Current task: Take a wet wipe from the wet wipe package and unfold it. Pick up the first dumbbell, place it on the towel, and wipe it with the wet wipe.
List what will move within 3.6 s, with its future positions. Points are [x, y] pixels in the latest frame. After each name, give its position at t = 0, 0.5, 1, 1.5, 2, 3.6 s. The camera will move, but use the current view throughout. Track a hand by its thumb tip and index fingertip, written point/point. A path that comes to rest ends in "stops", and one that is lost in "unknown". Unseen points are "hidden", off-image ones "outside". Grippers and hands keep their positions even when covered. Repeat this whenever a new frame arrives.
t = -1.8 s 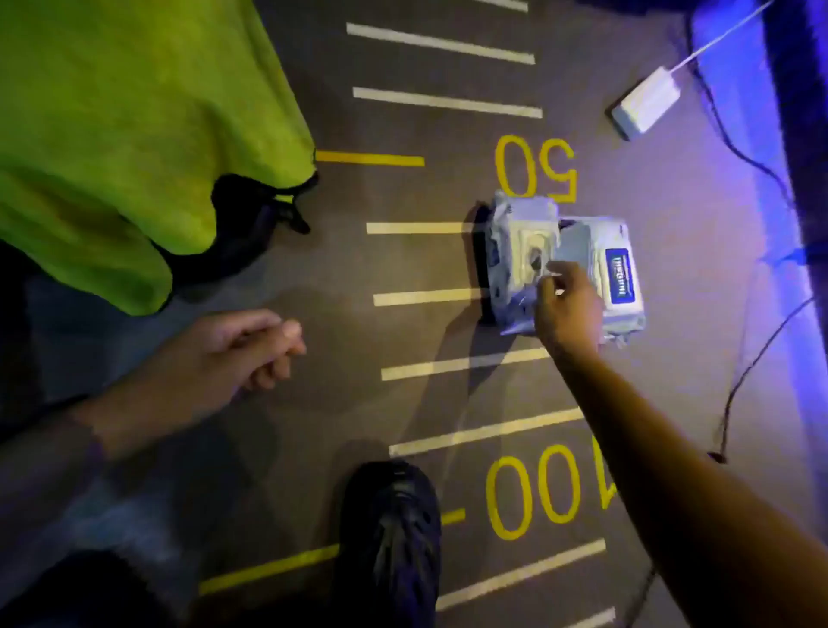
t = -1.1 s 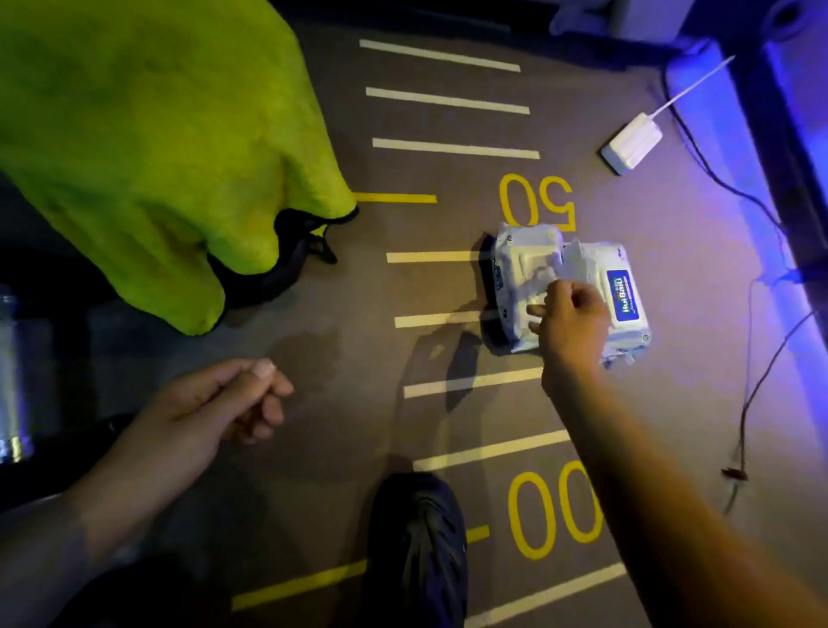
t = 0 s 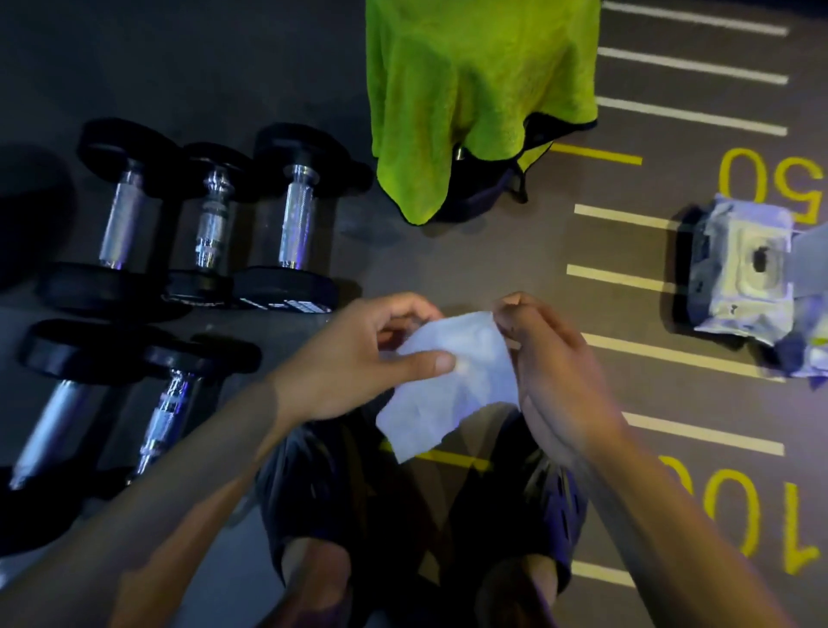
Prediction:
white wet wipe: [450, 386] [425, 346] [415, 348] [423, 316] [423, 328] [397, 279]
left hand: [448, 360]/[440, 339] [377, 297]/[399, 327] [372, 314]/[391, 315] [352, 285]/[373, 278] [403, 327]/[357, 319] [331, 227]/[334, 218]
right hand: [493, 315]/[497, 331] [459, 329]/[445, 329] [456, 341]/[441, 321] [518, 306]/[499, 290] [514, 344]/[483, 346] [411, 262]/[414, 274]

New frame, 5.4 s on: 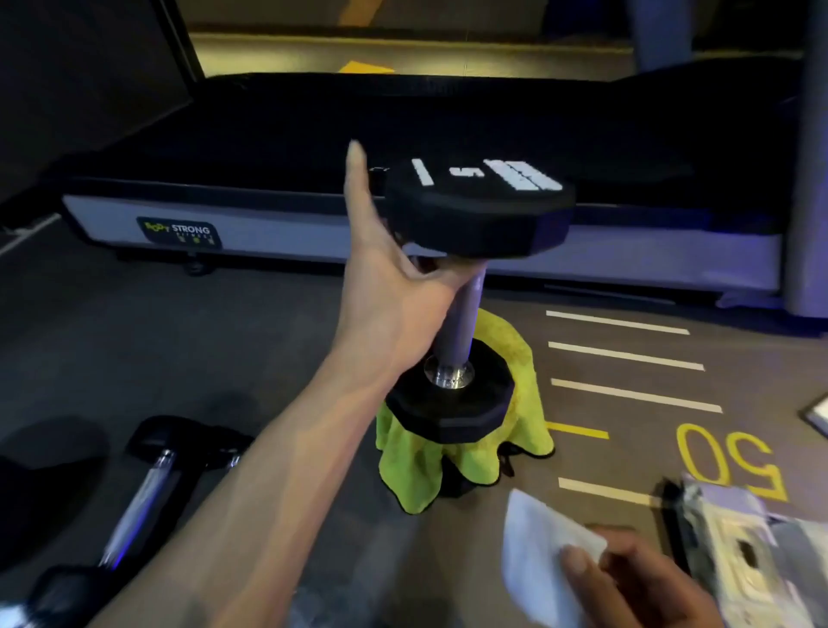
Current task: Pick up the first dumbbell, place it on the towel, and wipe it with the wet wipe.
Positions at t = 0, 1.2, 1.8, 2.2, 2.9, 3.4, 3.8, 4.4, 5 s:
white wet wipe: [543, 554] [449, 352] [527, 278] [445, 335] [441, 268] [455, 255] [457, 199] [427, 223] [437, 225]
black dumbbell with chrome handle: [459, 313] [441, 271] [442, 273] [442, 261] [441, 277] [431, 256] [435, 256] [429, 257] [435, 261]
left hand: [480, 264]/[369, 159] [468, 200]/[425, 141] [463, 192]/[421, 134] [464, 193]/[425, 141] [476, 205]/[435, 146] [416, 114]/[437, 133] [430, 110]/[445, 139] [420, 111]/[436, 139] [436, 112]/[451, 135]
right hand: [539, 524]/[564, 550] [437, 346]/[432, 357] [536, 261]/[525, 259] [432, 352]/[412, 348] [445, 272]/[438, 272] [461, 284]/[453, 272] [452, 234]/[442, 215] [432, 258]/[428, 212] [464, 242]/[453, 220]

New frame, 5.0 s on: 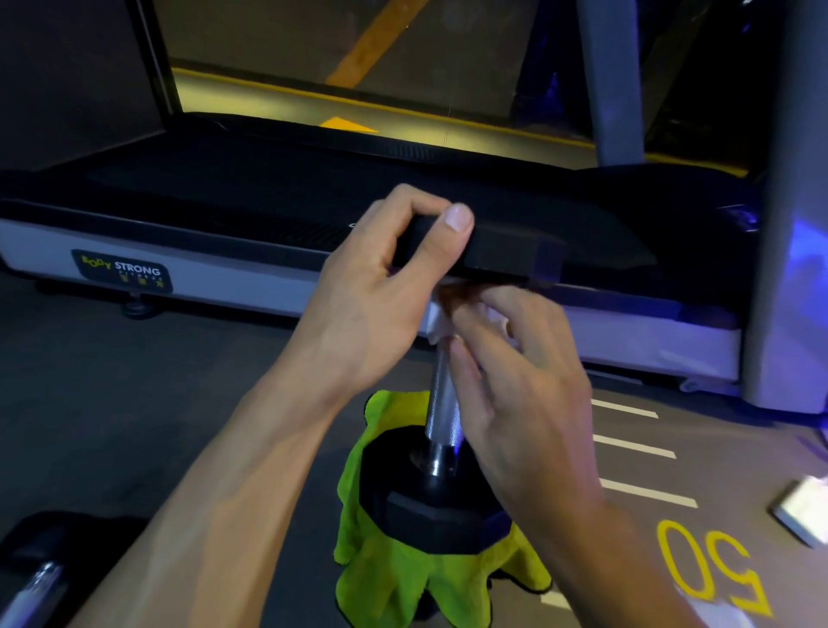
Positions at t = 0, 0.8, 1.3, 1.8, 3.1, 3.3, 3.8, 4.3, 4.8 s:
white wet wipe: [440, 321] [445, 337] [433, 451] [463, 470] [403, 442] [420, 365] [410, 398] [502, 349] [410, 313]
black dumbbell with chrome handle: [449, 382] [446, 376] [445, 364] [451, 384] [422, 381] [419, 382] [425, 366] [427, 364] [420, 369]
left hand: [462, 208]/[471, 231] [434, 212]/[444, 230] [438, 208]/[446, 227] [437, 224]/[444, 242] [440, 201]/[421, 240] [435, 192]/[421, 235] [444, 181]/[430, 235] [447, 176]/[426, 235] [438, 176]/[418, 239]
right hand: [469, 342]/[460, 318] [471, 375]/[448, 331] [464, 473]/[413, 462] [489, 476]/[450, 496] [410, 452]/[390, 441] [432, 376]/[416, 363] [413, 418]/[394, 402] [536, 327]/[530, 329] [441, 344]/[418, 331]

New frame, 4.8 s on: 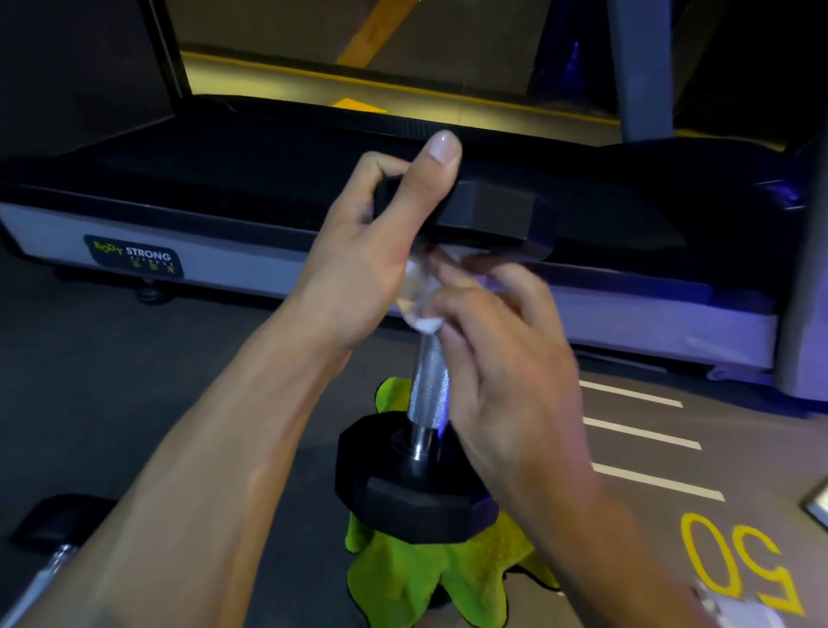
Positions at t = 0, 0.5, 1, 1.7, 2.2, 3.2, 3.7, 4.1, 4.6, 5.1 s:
white wet wipe: [422, 295] [420, 339] [393, 458] [462, 396] [407, 375] [393, 296] [390, 430] [387, 437] [521, 436] [520, 413]
black dumbbell with chrome handle: [433, 356] [434, 350] [422, 357] [410, 356] [407, 348] [398, 358] [397, 356] [405, 349] [415, 357] [445, 355]
left hand: [454, 137]/[431, 210] [439, 131]/[425, 199] [413, 147]/[407, 204] [366, 173]/[412, 199] [371, 167]/[411, 201] [363, 159]/[396, 197] [357, 159]/[397, 199] [434, 286]/[354, 232] [414, 273]/[415, 273] [444, 271]/[432, 255]
right hand: [456, 329]/[431, 315] [458, 372]/[438, 355] [426, 480]/[406, 483] [475, 395]/[475, 415] [397, 400]/[388, 398] [403, 353]/[383, 330] [406, 458]/[385, 462] [404, 462]/[388, 471] [540, 444]/[532, 419] [523, 416]/[529, 391]

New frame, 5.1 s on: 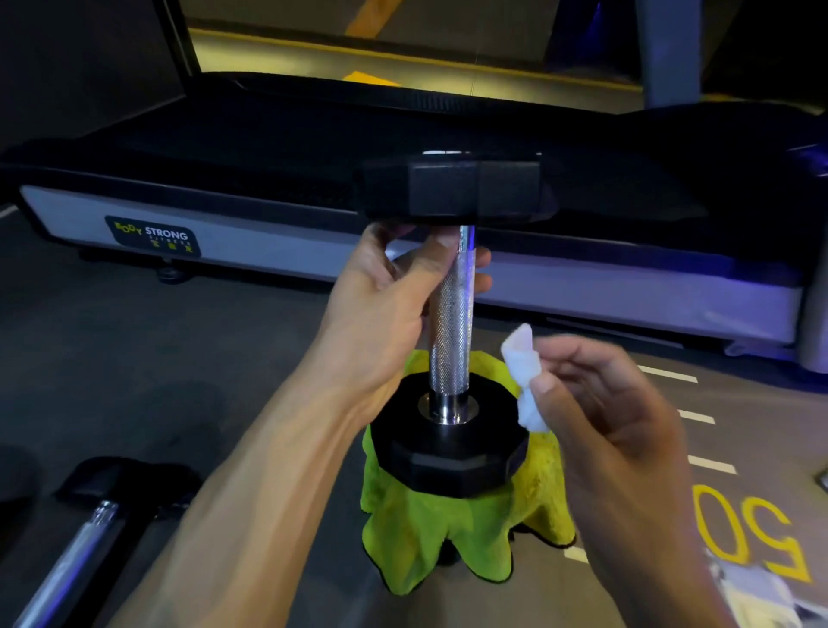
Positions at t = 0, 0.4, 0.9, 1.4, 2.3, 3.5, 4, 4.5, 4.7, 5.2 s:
white wet wipe: [524, 375] [444, 390] [465, 313] [449, 251] [453, 260] [395, 414] [568, 368] [503, 404] [518, 406] [541, 370]
black dumbbell with chrome handle: [452, 321] [445, 314] [462, 316] [447, 322] [438, 325] [460, 329] [450, 330] [449, 331] [445, 337] [453, 370]
left hand: [450, 238]/[439, 223] [448, 237]/[406, 137] [475, 228]/[438, 153] [390, 144]/[423, 154] [434, 160]/[421, 159] [481, 204]/[446, 174] [457, 195]/[426, 168] [462, 199]/[426, 169] [469, 198]/[427, 166] [533, 229]/[470, 180]
right hand: [527, 379]/[533, 354] [454, 423]/[412, 418] [464, 349]/[441, 314] [447, 351]/[417, 276] [448, 342]/[424, 282] [395, 428]/[413, 445] [601, 351]/[589, 388] [475, 417]/[497, 367] [492, 402]/[522, 422] [493, 397]/[534, 363]

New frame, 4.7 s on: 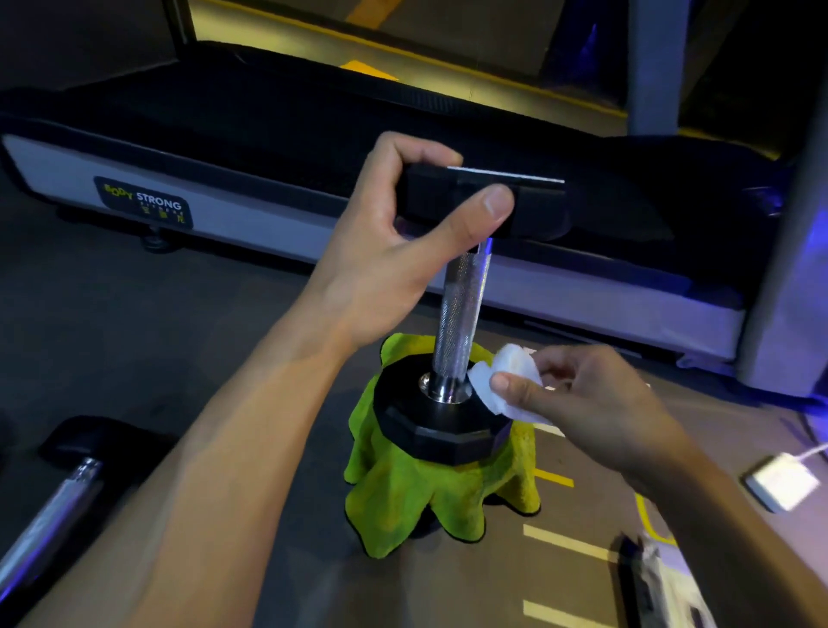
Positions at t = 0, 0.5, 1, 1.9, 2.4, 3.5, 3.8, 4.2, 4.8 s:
white wet wipe: [508, 382] [530, 353] [555, 336] [459, 363] [451, 352] [454, 365] [456, 374] [474, 355] [453, 373]
black dumbbell with chrome handle: [461, 313] [464, 342] [461, 337] [454, 317] [462, 309] [436, 298] [444, 311] stops
left hand: [497, 199]/[459, 168] [546, 230]/[494, 185] [555, 215]/[500, 176] [528, 202]/[477, 171] [535, 190]/[481, 161] [481, 184]/[437, 163] [500, 201]/[457, 173] [495, 200]/[450, 172] [501, 203]/[454, 171]
right hand: [488, 376]/[510, 397] [489, 373]/[524, 347] [531, 330]/[554, 329] [485, 289]/[437, 315] [432, 359]/[455, 364] [470, 362]/[451, 360] [445, 377]/[506, 328] [483, 355]/[479, 363] [492, 266]/[426, 306]

